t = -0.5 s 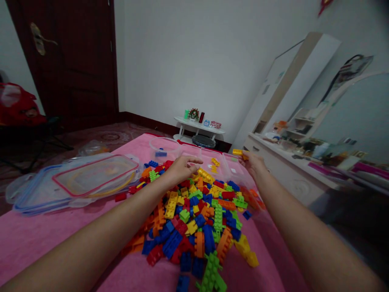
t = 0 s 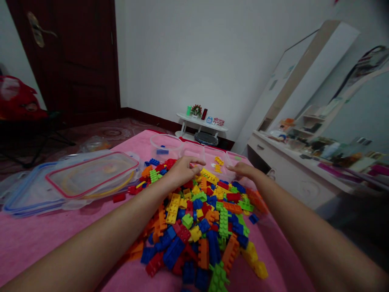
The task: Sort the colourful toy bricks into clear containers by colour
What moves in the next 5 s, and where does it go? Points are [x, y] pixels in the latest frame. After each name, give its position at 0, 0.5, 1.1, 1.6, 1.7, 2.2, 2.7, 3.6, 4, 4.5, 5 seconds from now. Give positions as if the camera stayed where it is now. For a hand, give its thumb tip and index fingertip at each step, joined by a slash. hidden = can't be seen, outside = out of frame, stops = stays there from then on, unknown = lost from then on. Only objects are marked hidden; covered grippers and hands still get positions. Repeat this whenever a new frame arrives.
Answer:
yellow eight-stud brick: [174, 208] [174, 208] [174, 208] [182, 190] [190, 175] [192, 172] hidden hidden hidden hidden hidden
yellow studded brick: [209, 176] [209, 176] [213, 180] [216, 167] [213, 167] [211, 169] [220, 161] stops
left hand: [202, 168]/[205, 164] [200, 168]/[204, 163] [196, 176]/[197, 173] [184, 194]/[186, 188] [190, 176]/[189, 171] [196, 172]/[199, 174] [202, 182]/[207, 179] [215, 196]/[218, 196] [215, 192]/[206, 196] [208, 183]/[200, 185] [192, 182]/[183, 181]
right hand: [225, 167]/[234, 176] [227, 171]/[231, 168] [215, 184]/[216, 176] [215, 176]/[215, 172] [213, 178]/[210, 173] [210, 176]/[215, 176] [218, 178]/[214, 171] [239, 192]/[230, 190] [242, 203]/[232, 198] [235, 191]/[228, 189] [233, 203]/[225, 192]

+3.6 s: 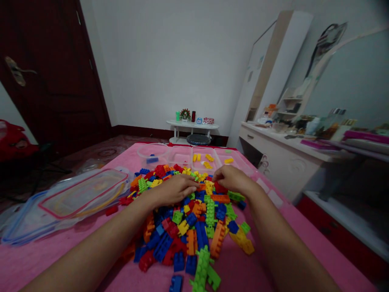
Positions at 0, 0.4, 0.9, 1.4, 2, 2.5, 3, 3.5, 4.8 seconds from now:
small red bricks: hidden hidden hidden hidden [209, 180] [210, 176] [186, 173] [176, 143] [185, 158]
left hand: [196, 189]/[201, 189] [197, 186]/[191, 192] [190, 179]/[184, 183] [175, 182]/[167, 182] [188, 209]/[195, 201] [196, 196]/[197, 192] [182, 159]/[191, 166] [179, 138]/[180, 138] [186, 180]/[187, 177]
right hand: [222, 181]/[214, 182] [227, 191]/[218, 189] [218, 181]/[212, 181] [219, 193]/[213, 185] [209, 187]/[208, 181] [205, 179]/[204, 176] [193, 168]/[194, 158] [215, 153]/[213, 151] [206, 193]/[199, 191]

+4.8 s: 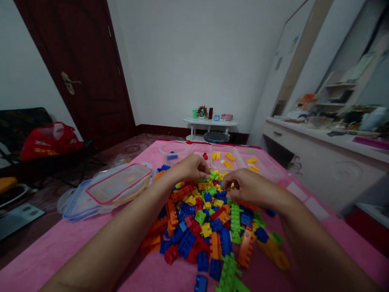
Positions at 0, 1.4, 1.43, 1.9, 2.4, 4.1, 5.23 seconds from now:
blue brick: hidden hidden hidden hidden hidden [176, 137] [175, 157]
left hand: [208, 179]/[209, 176] [203, 174]/[203, 177] [203, 173]/[203, 177] [197, 163]/[199, 164] [198, 166]/[200, 167] [176, 132]/[176, 132] unknown
right hand: [230, 195]/[223, 192] [213, 203]/[205, 190] [211, 199]/[205, 188] [235, 161]/[234, 161] [253, 177]/[250, 172] [216, 156]/[217, 153] [215, 161]/[213, 161]

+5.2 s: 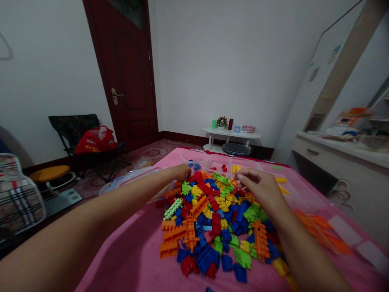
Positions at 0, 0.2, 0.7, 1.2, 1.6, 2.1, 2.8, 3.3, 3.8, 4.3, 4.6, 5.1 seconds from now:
small blue brick: hidden hidden [206, 158] [197, 162] [197, 162] [197, 162] [197, 162] [197, 162] [197, 162] [197, 162] [197, 162] hidden
bunch of green bricks: hidden hidden hidden hidden [244, 183] [280, 181] [242, 180] [239, 181] [239, 181] [292, 167] stops
right hand: [238, 175]/[236, 176] [237, 177]/[234, 178] [237, 178]/[234, 178] [243, 177]/[241, 177] [245, 173]/[243, 166] [281, 170]/[280, 169] [251, 175]/[248, 172] [240, 182]/[236, 174] [239, 181]/[237, 174] [291, 168]/[295, 162] [295, 168]/[301, 162] [295, 167]/[300, 161]

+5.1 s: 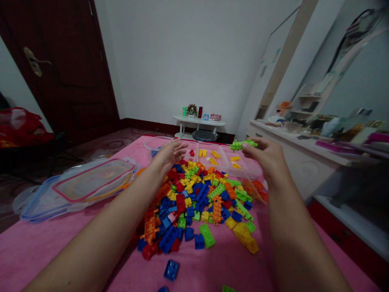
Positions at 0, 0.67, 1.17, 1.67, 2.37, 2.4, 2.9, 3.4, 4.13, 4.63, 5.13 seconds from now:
bunch of green bricks: [242, 145] [230, 150] [239, 160] [245, 167] stops
bunch of small yellow bricks: hidden hidden hidden hidden hidden hidden hidden [194, 182] [201, 157] [216, 157] [208, 157]
left hand: [182, 142]/[181, 141] [168, 144]/[166, 139] [170, 146]/[167, 142] [171, 147]/[168, 142] [187, 160]/[193, 155] [186, 163]/[194, 156] [183, 172]/[190, 173] [179, 174]/[185, 173] [195, 159]/[197, 157] [188, 174]/[191, 167] [187, 178]/[188, 173]
right hand: [241, 144]/[246, 140] [228, 150]/[230, 147] unknown

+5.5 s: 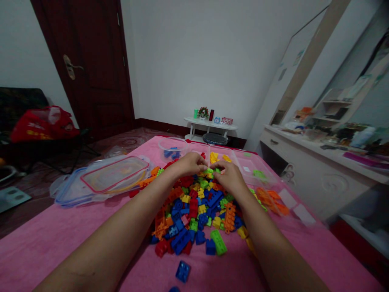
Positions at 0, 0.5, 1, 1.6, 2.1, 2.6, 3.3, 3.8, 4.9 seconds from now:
small green brick: [217, 170] [215, 169] [244, 165] [244, 165] [244, 165] [244, 165] [244, 165] [244, 165] hidden
left hand: [206, 170]/[207, 171] [216, 165]/[214, 162] [213, 170]/[212, 169] [209, 183]/[209, 180] [211, 186]/[210, 181] stops
right hand: [215, 173]/[210, 168] [209, 172]/[206, 169] [250, 160]/[256, 151] [231, 160]/[230, 155] [226, 157]/[222, 154] [222, 163]/[221, 161] [255, 160]/[253, 154] [267, 178]/[269, 184] [234, 155]/[224, 155]

